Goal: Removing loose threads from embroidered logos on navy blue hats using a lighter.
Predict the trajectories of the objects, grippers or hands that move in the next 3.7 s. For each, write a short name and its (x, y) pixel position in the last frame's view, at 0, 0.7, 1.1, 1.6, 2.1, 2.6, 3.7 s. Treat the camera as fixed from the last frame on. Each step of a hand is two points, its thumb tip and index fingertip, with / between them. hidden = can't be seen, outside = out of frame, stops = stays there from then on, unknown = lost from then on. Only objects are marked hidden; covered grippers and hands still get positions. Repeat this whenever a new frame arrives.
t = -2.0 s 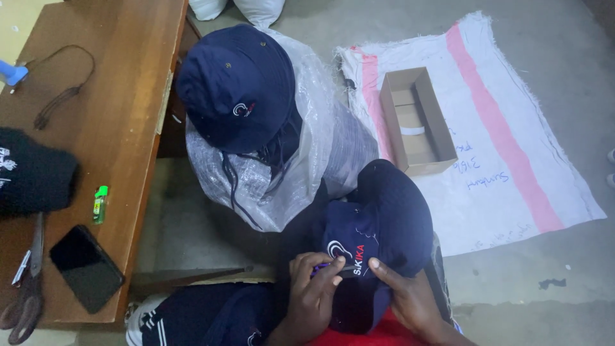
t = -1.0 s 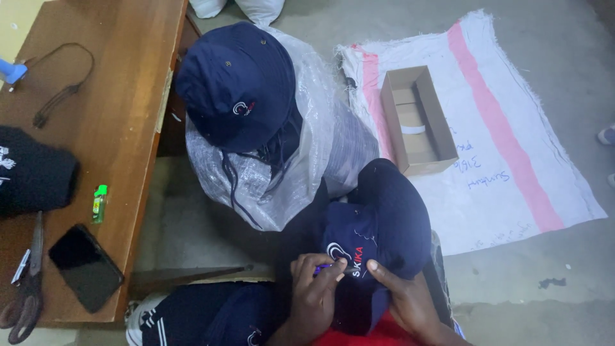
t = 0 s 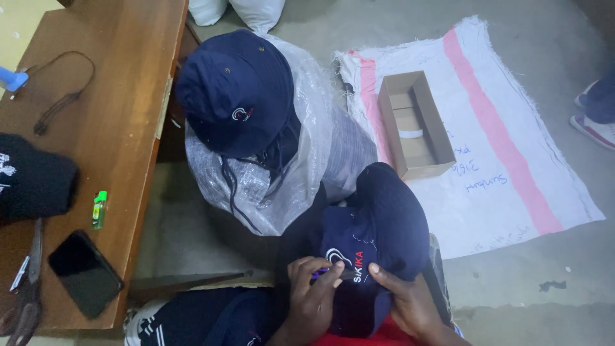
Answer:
navy bucket hat with embroidered logos: (370, 258) (372, 254) (372, 256) (376, 251) (381, 238) (375, 243) (387, 246)
purple thread snips: (326, 272) (329, 270) (329, 270) hidden hidden hidden (342, 271)
left hand: (335, 273)/(342, 265) (339, 270)/(343, 258) (337, 271)/(345, 258) (326, 264)/(335, 250) (351, 318)/(362, 310) (303, 241)/(318, 217) (350, 268)/(345, 249)
right hand: (370, 266)/(370, 240) (367, 271)/(365, 245) (366, 274)/(363, 246) (378, 259)/(373, 239) (377, 280)/(375, 277) (376, 287)/(359, 275) (377, 326)/(374, 300)

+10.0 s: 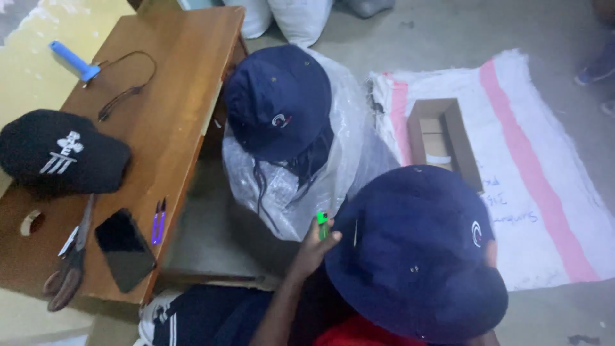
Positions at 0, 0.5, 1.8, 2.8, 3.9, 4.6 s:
navy bucket hat with embroidered logos: (415, 252) (383, 221) (397, 266) (419, 274) stops
purple thread snips: (159, 223) (159, 223) (167, 218) (392, 287) (384, 277) (386, 278)
green lighter: (323, 226) (313, 243) (153, 192) stops
left hand: (337, 234)/(329, 215) (336, 242)/(323, 238) (177, 228)/(171, 221) (393, 294)/(390, 267) (387, 281)/(384, 260) (386, 280)/(386, 265)

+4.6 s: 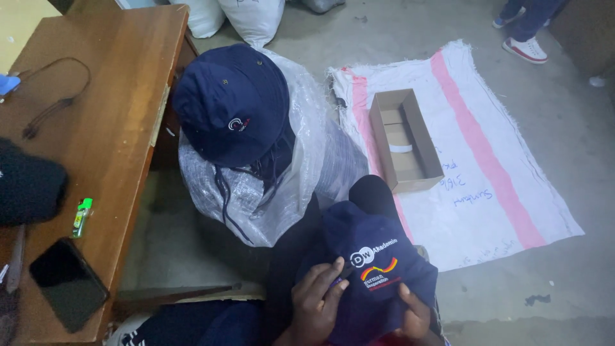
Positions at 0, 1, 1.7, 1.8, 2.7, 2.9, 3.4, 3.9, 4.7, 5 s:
purple thread snips: (338, 279) (321, 266) (322, 266) (325, 268) (325, 274) (324, 278) (326, 280) (324, 279) (332, 284) (325, 280)
left hand: (344, 279)/(342, 263) (324, 279)/(338, 267) (327, 279)/(339, 266) (331, 281)/(343, 268) (339, 281)/(340, 267) (339, 281)/(341, 271) (339, 286)/(342, 273) (339, 282)/(339, 271) (351, 290)/(351, 274) (344, 283)/(345, 270)
right hand: (402, 286)/(361, 270) (390, 289)/(392, 248) (391, 286)/(389, 252) (388, 291)/(387, 253) (386, 296)/(394, 254) (386, 299)/(400, 257) (389, 297)/(398, 256) (388, 302)/(400, 257) (386, 294)/(377, 268) (382, 295)/(398, 260)

